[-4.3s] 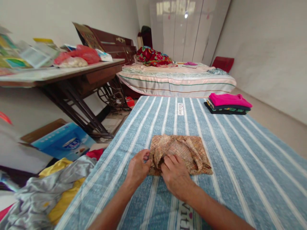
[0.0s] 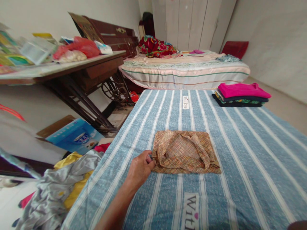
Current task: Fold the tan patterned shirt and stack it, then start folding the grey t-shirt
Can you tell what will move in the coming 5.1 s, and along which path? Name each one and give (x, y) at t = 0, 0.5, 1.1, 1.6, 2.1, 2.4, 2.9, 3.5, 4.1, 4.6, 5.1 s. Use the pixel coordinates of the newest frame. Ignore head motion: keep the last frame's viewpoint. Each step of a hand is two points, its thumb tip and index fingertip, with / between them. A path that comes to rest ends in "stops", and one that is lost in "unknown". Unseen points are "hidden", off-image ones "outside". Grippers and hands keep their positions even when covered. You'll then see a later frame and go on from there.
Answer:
tan patterned shirt: (185, 153) (181, 151) (181, 152) (182, 151) (181, 150) (182, 150) (179, 151) (186, 162) (187, 159) (175, 154) (174, 152)
left hand: (153, 161)/(153, 154) (151, 161)/(150, 161) (152, 178)/(155, 175) (160, 172)/(161, 168) (169, 160)/(166, 155) (167, 157)/(166, 153) (171, 140)/(180, 142) (190, 147)/(179, 121) (171, 152)/(177, 137) (156, 136)/(161, 141) (160, 142)/(159, 138)

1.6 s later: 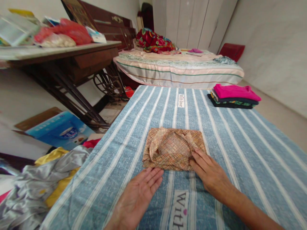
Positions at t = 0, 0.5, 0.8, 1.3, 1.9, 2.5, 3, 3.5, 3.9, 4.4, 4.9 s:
tan patterned shirt: (175, 149) (174, 149) (175, 149) (172, 149) (177, 161) (180, 158) (167, 153) (167, 151) (173, 148) (172, 147) (176, 147)
left hand: (151, 171)/(153, 166) (161, 158)/(158, 153) (159, 156)/(158, 151) (164, 138)/(173, 141) (183, 146)/(173, 119) (164, 150)/(171, 136) (149, 134)/(154, 139) (153, 140)/(152, 136) (158, 139)/(156, 135) (146, 147)/(146, 143) (175, 132)/(180, 132)
right hand: (200, 169)/(190, 162) (198, 166)/(190, 162) (196, 165)/(189, 164) (180, 153)/(177, 156) (188, 139)/(188, 142) (172, 130)/(177, 134) (184, 128)/(186, 123) (189, 141)/(189, 133) (195, 133)/(197, 130) (198, 142)/(196, 134) (196, 138)/(195, 137)

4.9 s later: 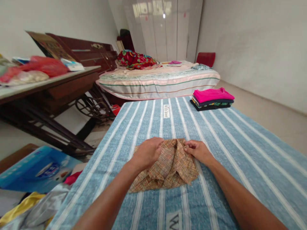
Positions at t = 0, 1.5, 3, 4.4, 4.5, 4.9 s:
left hand: (160, 149)/(166, 147) (177, 145)/(177, 140) (156, 144)/(159, 145) (153, 145)/(159, 140) (153, 146)/(157, 142) (151, 148)/(153, 149)
right hand: (185, 149)/(184, 148) (187, 150)/(185, 148) (174, 142)/(168, 142) (173, 141)/(169, 143) (173, 141)/(169, 144) (173, 144)/(169, 145)

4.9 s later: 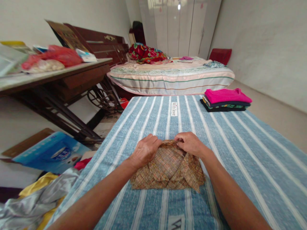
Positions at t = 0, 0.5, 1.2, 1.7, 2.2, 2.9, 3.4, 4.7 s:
left hand: (157, 145)/(159, 147) (159, 150)/(162, 148) (158, 154)/(162, 154) (157, 144)/(162, 144) (160, 146)/(163, 142) (158, 144)/(161, 142) (154, 147)/(159, 138) (160, 143)/(161, 139)
right hand: (180, 144)/(175, 145) (179, 147)/(176, 149) (177, 151)/(175, 153) (177, 147)/(178, 152) (177, 142)/(177, 148) (178, 142)/(177, 145) (179, 141)/(177, 145) (183, 142)/(178, 140)

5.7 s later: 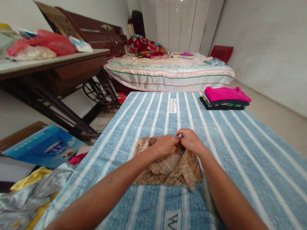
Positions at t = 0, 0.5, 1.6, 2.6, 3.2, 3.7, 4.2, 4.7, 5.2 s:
tan patterned shirt: (167, 164) (168, 164) (168, 164) (169, 162) (169, 164) (168, 165) (162, 164) (160, 167) (161, 167)
left hand: (174, 148)/(176, 150) (176, 147)/(177, 149) (176, 148)/(178, 150) (178, 146)/(177, 148) (178, 152)/(175, 151) (177, 151)/(179, 142) (142, 142)/(146, 140) (142, 145)/(146, 145) (142, 147)/(146, 147)
right hand: (180, 139)/(176, 137) (183, 141)/(178, 138) (189, 143)/(181, 140) (184, 141)/(180, 141) (182, 141)/(178, 143) (181, 142)/(179, 145) (162, 140)/(161, 140) (154, 144)/(150, 144) (155, 144)/(153, 145)

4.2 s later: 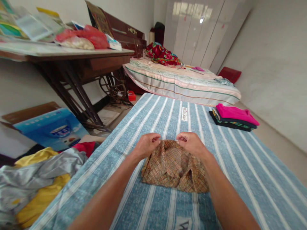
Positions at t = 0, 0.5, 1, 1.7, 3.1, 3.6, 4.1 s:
left hand: (159, 141)/(161, 140) (158, 144)/(161, 145) (157, 146)/(160, 146) (160, 148)/(163, 145) (161, 150)/(165, 141) (162, 149)/(165, 144) (159, 147)/(164, 145)
right hand: (178, 143)/(176, 143) (168, 145)/(164, 144) (168, 146)/(166, 147) (169, 145)/(165, 148) (166, 143)/(163, 144) (168, 142)/(167, 142) (177, 156)/(176, 159)

